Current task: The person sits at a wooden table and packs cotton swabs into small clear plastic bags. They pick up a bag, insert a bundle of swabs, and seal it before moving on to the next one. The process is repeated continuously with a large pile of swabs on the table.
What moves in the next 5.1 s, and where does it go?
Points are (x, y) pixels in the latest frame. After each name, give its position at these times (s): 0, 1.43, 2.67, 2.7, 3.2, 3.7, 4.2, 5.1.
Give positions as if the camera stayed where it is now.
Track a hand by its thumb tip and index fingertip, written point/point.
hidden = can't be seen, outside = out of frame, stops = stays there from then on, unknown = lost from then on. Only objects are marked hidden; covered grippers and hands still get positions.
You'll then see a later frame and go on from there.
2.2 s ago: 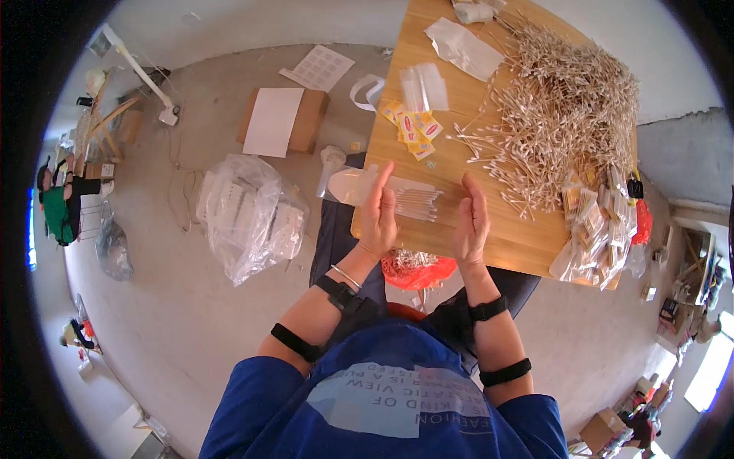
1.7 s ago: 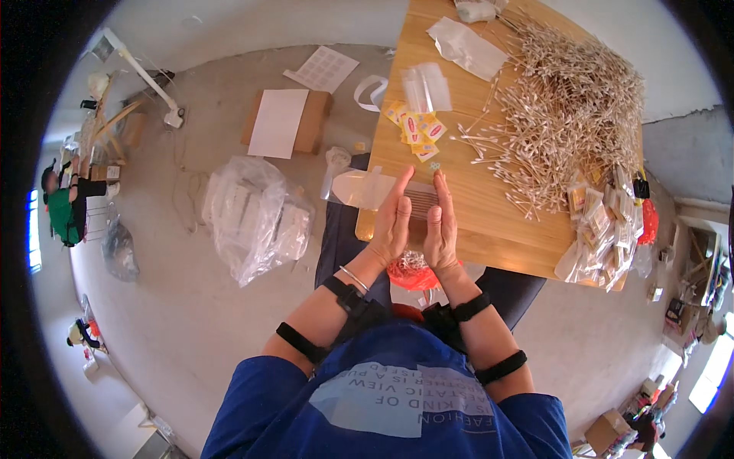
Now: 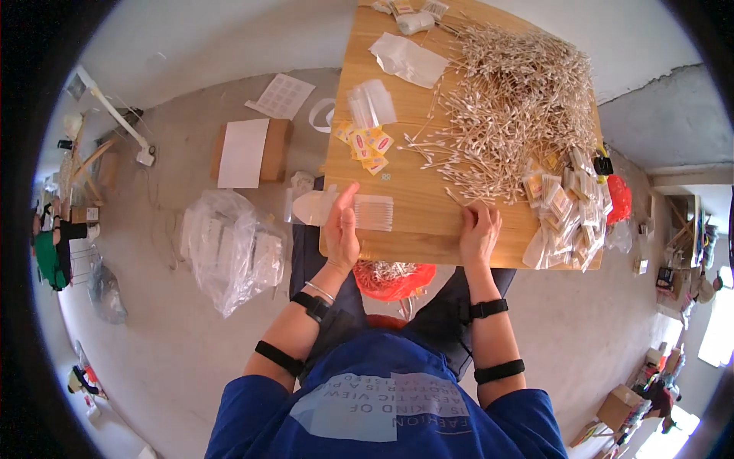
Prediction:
left hand: (346, 209)/(352, 185) (346, 210)/(348, 184) (339, 212)/(343, 184) (338, 213)/(341, 185) (343, 212)/(347, 183) (346, 210)/(346, 182) (350, 210)/(353, 183) (359, 232)/(356, 209)
right hand: (466, 212)/(470, 206) (412, 200)/(412, 180) (448, 229)/(453, 214) (457, 227)/(462, 212) (440, 201)/(444, 197) (398, 196)/(394, 185) (393, 203)/(398, 179) (362, 243)/(383, 196)

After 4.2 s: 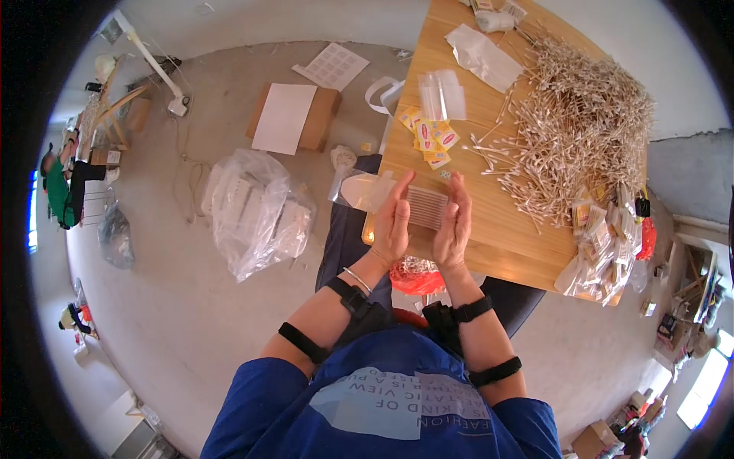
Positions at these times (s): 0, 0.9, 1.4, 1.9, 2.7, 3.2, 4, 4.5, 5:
left hand: (405, 202)/(408, 173) (406, 225)/(406, 201) (414, 249)/(412, 219) (422, 249)/(413, 213) (424, 238)/(416, 204) (420, 231)/(417, 200) (411, 218)/(418, 186) (412, 214)/(418, 188) (407, 204)/(406, 175)
right hand: (448, 203)/(455, 178) (403, 236)/(435, 192) (414, 233)/(435, 191) (416, 236)/(435, 190) (414, 227)/(434, 190) (414, 227)/(434, 190) (408, 234)/(432, 189) (406, 236)/(432, 193) (403, 233)/(433, 197)

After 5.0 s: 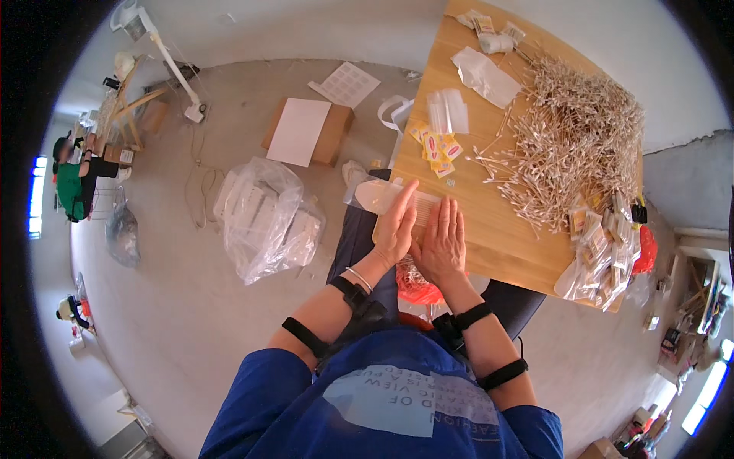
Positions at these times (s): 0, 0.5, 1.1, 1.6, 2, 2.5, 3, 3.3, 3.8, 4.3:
left hand: (415, 207)/(414, 182) (401, 202)/(405, 180) (410, 199)/(417, 181) (410, 215)/(411, 196) (405, 244)/(407, 219) (408, 242)/(408, 219) (408, 240)/(409, 216) (407, 237)/(409, 212) stops

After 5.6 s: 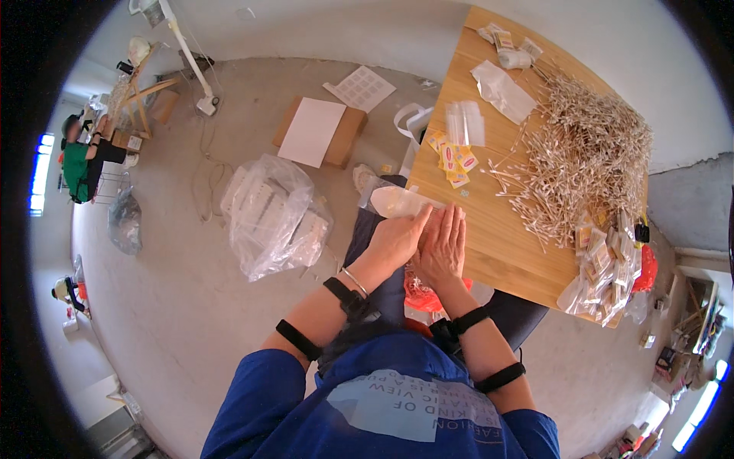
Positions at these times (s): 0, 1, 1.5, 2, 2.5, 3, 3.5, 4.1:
bundle of cotton swabs: (435, 215) (425, 215) (414, 211) (402, 208) (394, 206) stops
left hand: (418, 230)/(425, 208) (379, 182)/(371, 162) (370, 191)/(365, 192) (382, 203)/(378, 197) (376, 190)/(376, 187) (386, 184)/(390, 196) stops
right hand: (414, 239)/(441, 209) (403, 238)/(434, 209) (391, 234)/(424, 203) (382, 230)/(416, 198) (374, 230)/(409, 195) (371, 230)/(406, 192) (389, 219)/(413, 187) (462, 167)/(469, 153)

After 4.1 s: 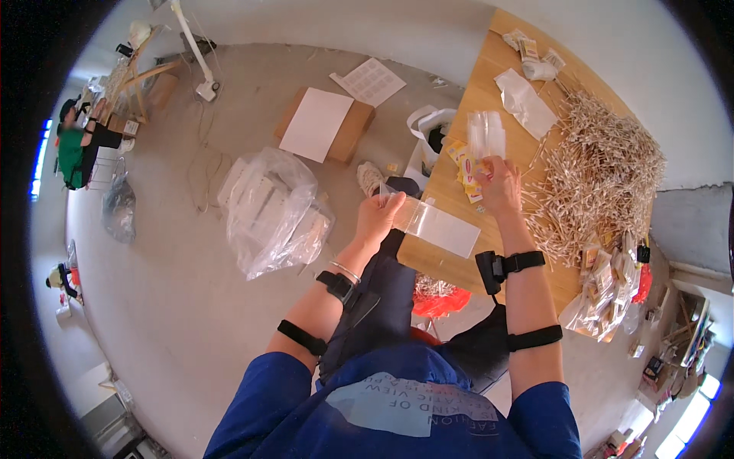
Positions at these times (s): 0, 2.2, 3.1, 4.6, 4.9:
yellow paper label: (481, 172) (432, 209) (426, 210) (427, 213) (421, 213)
right hand: (477, 177)/(484, 164) (436, 217)/(438, 207) (428, 214)/(437, 200) (437, 210)/(446, 193) (432, 210)/(438, 195)

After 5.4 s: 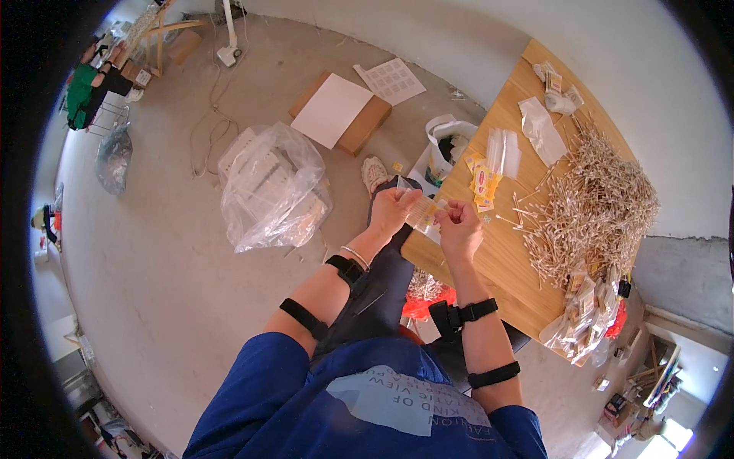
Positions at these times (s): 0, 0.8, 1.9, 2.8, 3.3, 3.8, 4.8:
yellow paper label: (428, 215) (427, 216) (421, 216) (409, 208) stops
small bunch of loose cotton swabs: hidden hidden hidden (513, 222) (489, 255) (487, 248) (491, 253)
left hand: (419, 192)/(416, 204) (421, 192)/(416, 205) (418, 192)/(410, 209) (381, 179)/(367, 169) (452, 253)/(465, 230) stops
right hand: (440, 213)/(448, 205) (438, 219)/(445, 209) (435, 212)/(440, 204) (496, 226)/(504, 216) (472, 258)/(478, 251) (480, 262)/(487, 250) (465, 287)/(471, 284)

